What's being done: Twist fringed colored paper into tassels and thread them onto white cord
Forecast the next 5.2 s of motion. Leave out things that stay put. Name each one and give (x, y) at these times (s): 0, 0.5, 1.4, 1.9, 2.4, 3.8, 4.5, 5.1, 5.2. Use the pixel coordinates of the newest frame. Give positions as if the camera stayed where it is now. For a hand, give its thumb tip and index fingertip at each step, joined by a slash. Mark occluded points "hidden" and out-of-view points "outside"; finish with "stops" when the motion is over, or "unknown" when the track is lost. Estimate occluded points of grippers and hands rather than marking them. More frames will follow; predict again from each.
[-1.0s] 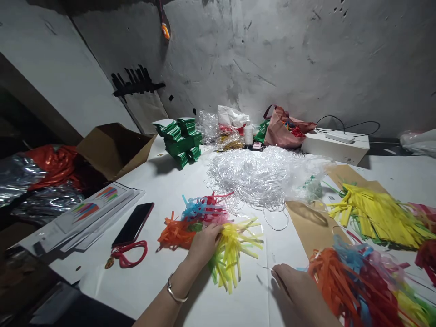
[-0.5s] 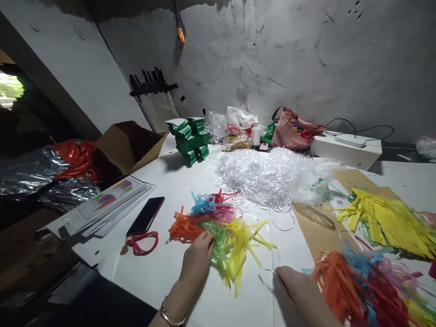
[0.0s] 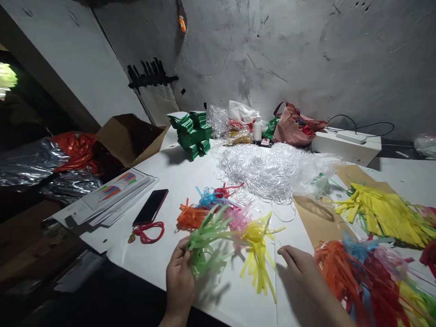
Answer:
green paper tassel: (206, 243) (272, 292) (308, 318) (285, 318) (280, 325) (294, 322) (293, 318) (303, 309) (316, 301)
white cord with needle: (277, 246) (285, 248) (304, 248) (308, 260) (299, 261) (299, 282) (291, 281) (282, 257) (275, 246)
left hand: (193, 244)/(194, 239) (266, 281)/(268, 277) (300, 279)/(304, 279) (295, 285)/(304, 308) (294, 288)/(296, 314) (294, 295)/(301, 291) (285, 280)/(290, 274) (254, 249)/(254, 252) (236, 238)/(234, 239)
right hand: (281, 250)/(278, 260) (281, 260)/(276, 262) (298, 268)/(296, 273) (303, 283)/(293, 282) (306, 301)/(299, 294) (300, 283)/(299, 291) (294, 284)/(293, 295) (307, 262)/(307, 273) (328, 250)/(331, 263)

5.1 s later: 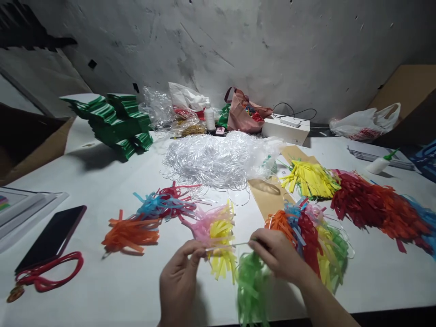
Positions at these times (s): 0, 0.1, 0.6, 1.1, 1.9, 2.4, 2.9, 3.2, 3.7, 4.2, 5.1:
green paper tassel: (251, 284) (264, 270) (282, 242) stops
yellow paper tassel: (222, 241) (222, 241) (222, 241) (220, 246) (244, 280) (251, 296) (250, 298) (251, 305) (251, 305) (249, 319) (263, 301)
pink paper tassel: (203, 225) (203, 225) (203, 225) (202, 232) (241, 230) stops
white cord with needle: (230, 245) (225, 236) (220, 230) (227, 219) (250, 243) (252, 249) (252, 250) (249, 253) (253, 269) (248, 286) (248, 268)
left hand: (200, 248)/(202, 251) (179, 244)/(180, 245) (208, 239)/(212, 230) (188, 243)/(197, 241) (235, 256)/(239, 256) (248, 266)/(246, 273) (247, 268)/(244, 277) (246, 273)/(250, 278) (245, 277)/(239, 288) (243, 293)/(240, 303) (237, 263)/(235, 276)
right hand: (252, 241)/(254, 251) (271, 223)/(274, 233) (227, 233)/(223, 243) (229, 231)/(227, 238) (245, 249)/(244, 247) (245, 255)/(238, 254) (247, 259)/(242, 265) (249, 260)/(253, 272) (262, 270)/(263, 289) (256, 287)/(255, 303) (256, 271)/(258, 283)

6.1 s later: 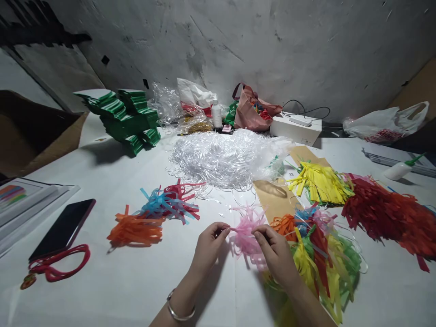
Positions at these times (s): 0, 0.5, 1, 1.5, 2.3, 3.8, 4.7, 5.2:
pink paper tassel: (247, 236) (242, 274) (250, 293) (255, 297) (251, 287) (244, 274) (244, 279) (243, 279)
white cord with needle: (245, 231) (271, 243) (244, 247) (249, 246) (248, 248) (245, 263) (231, 266) (236, 260)
left hand: (230, 227)/(230, 231) (236, 256)/(242, 260) (246, 267)/(251, 268) (246, 271)/(251, 271) (245, 270)/(248, 275) (236, 262)/(237, 261) (222, 253)/(220, 264) (232, 259)/(231, 270)
right hand: (256, 232)/(252, 237) (234, 259)/(233, 267) (243, 259)/(241, 263) (249, 265)/(241, 254) (249, 266)/(237, 256) (248, 267)/(248, 286) (241, 267)/(242, 277) (245, 264)/(246, 274)

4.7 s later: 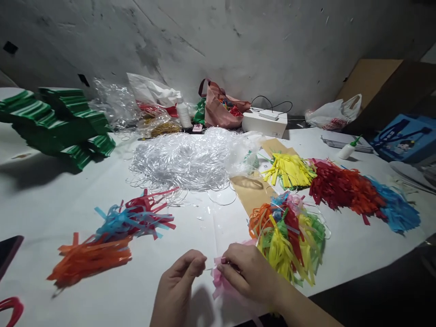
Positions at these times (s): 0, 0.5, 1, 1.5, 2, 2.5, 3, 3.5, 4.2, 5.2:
pink paper tassel: (225, 277) (219, 280) (260, 247) stops
red paper tassel: (148, 211) (148, 211) (148, 211) (153, 220) (195, 240) (229, 269) (230, 290) (223, 266) (224, 272) (218, 272)
white cord with needle: (211, 269) (215, 261) (207, 249) (213, 236) (218, 230) (224, 231) (227, 238) (228, 241) (226, 242) (210, 252)
left hand: (200, 258)/(200, 270) (210, 261)/(211, 273) (203, 250)/(207, 256) (149, 186)/(143, 183) (182, 245)/(184, 242) (222, 255)/(224, 255) (223, 262)/(226, 265) (217, 262)/(218, 266) (221, 271)/(221, 278) (215, 266)/(211, 272)
right hand: (220, 266)/(222, 276) (224, 262)/(227, 271) (213, 263)/(206, 245) (220, 241)/(220, 250) (221, 237)/(216, 239) (222, 246)/(222, 254) (223, 255)/(218, 254) (220, 252)/(216, 252) (223, 256)/(226, 261) (214, 261)/(217, 265)

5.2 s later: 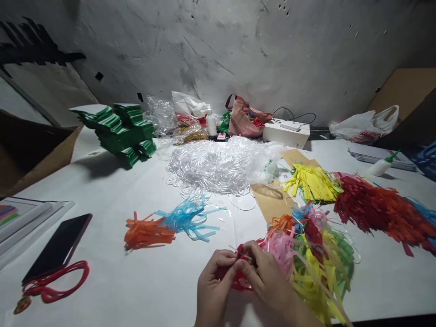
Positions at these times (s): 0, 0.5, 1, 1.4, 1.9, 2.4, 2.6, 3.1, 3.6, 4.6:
red paper tassel: (240, 271) (242, 282) (269, 262) (278, 239) stops
blue paper tassel: (186, 218) (186, 218) (186, 218) (192, 220) (188, 218) (201, 222) (220, 240) (243, 280) (244, 283) (241, 270)
white cord with needle: (234, 250) (238, 257) (227, 233) (228, 232) (237, 219) (238, 221) (237, 222) (246, 223) (242, 236) (235, 252)
left hand: (239, 263)/(235, 269) (236, 252)/(236, 261) (197, 235)/(197, 239) (197, 212)/(200, 208) (194, 216)/(202, 212) (196, 218)/(199, 217) (210, 236)/(212, 234) (235, 261)/(231, 256) (241, 263)/(240, 261) (229, 259)/(226, 255)
right hand: (238, 258)/(240, 264) (240, 259)/(240, 269) (270, 233)/(261, 216) (236, 237)/(235, 248) (241, 226)/(238, 236) (241, 228)/(238, 236) (242, 228)/(237, 230) (242, 241)/(237, 235) (245, 255)/(243, 253) (238, 257)/(240, 274)

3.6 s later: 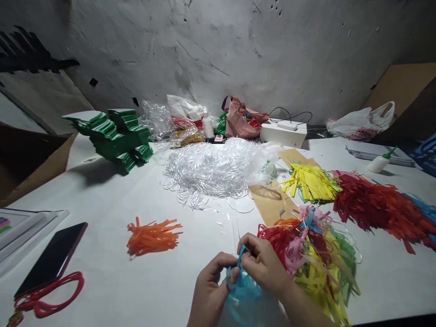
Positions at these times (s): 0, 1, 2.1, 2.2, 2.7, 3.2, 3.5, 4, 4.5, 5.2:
blue paper tassel: (243, 290) (239, 276) (258, 260) (261, 236) stops
orange paper tassel: (153, 237) (153, 237) (153, 237) (153, 237) (151, 241) (215, 294) (229, 303) (239, 303) (224, 300) (227, 303)
white cord with needle: (240, 241) (233, 258) (206, 243) (216, 250) (225, 253) (231, 237) (236, 242) (240, 240) (222, 267) (228, 262)
left hand: (239, 269)/(238, 267) (227, 266)/(224, 261) (173, 249)/(175, 255) (202, 256)/(206, 264) (139, 212)/(139, 217) (213, 266)/(215, 265) (231, 271)/(232, 271) (239, 278)/(241, 270) (222, 264)/(223, 263) (224, 270)/(225, 267)
right hand: (243, 260)/(240, 259) (236, 263)/(237, 280) (255, 230)/(252, 217) (229, 257)/(225, 235) (235, 261)/(231, 270) (228, 257)/(226, 256) (230, 263)/(226, 266) (233, 256)/(237, 265) (231, 279)/(235, 296) (236, 270)/(236, 287)

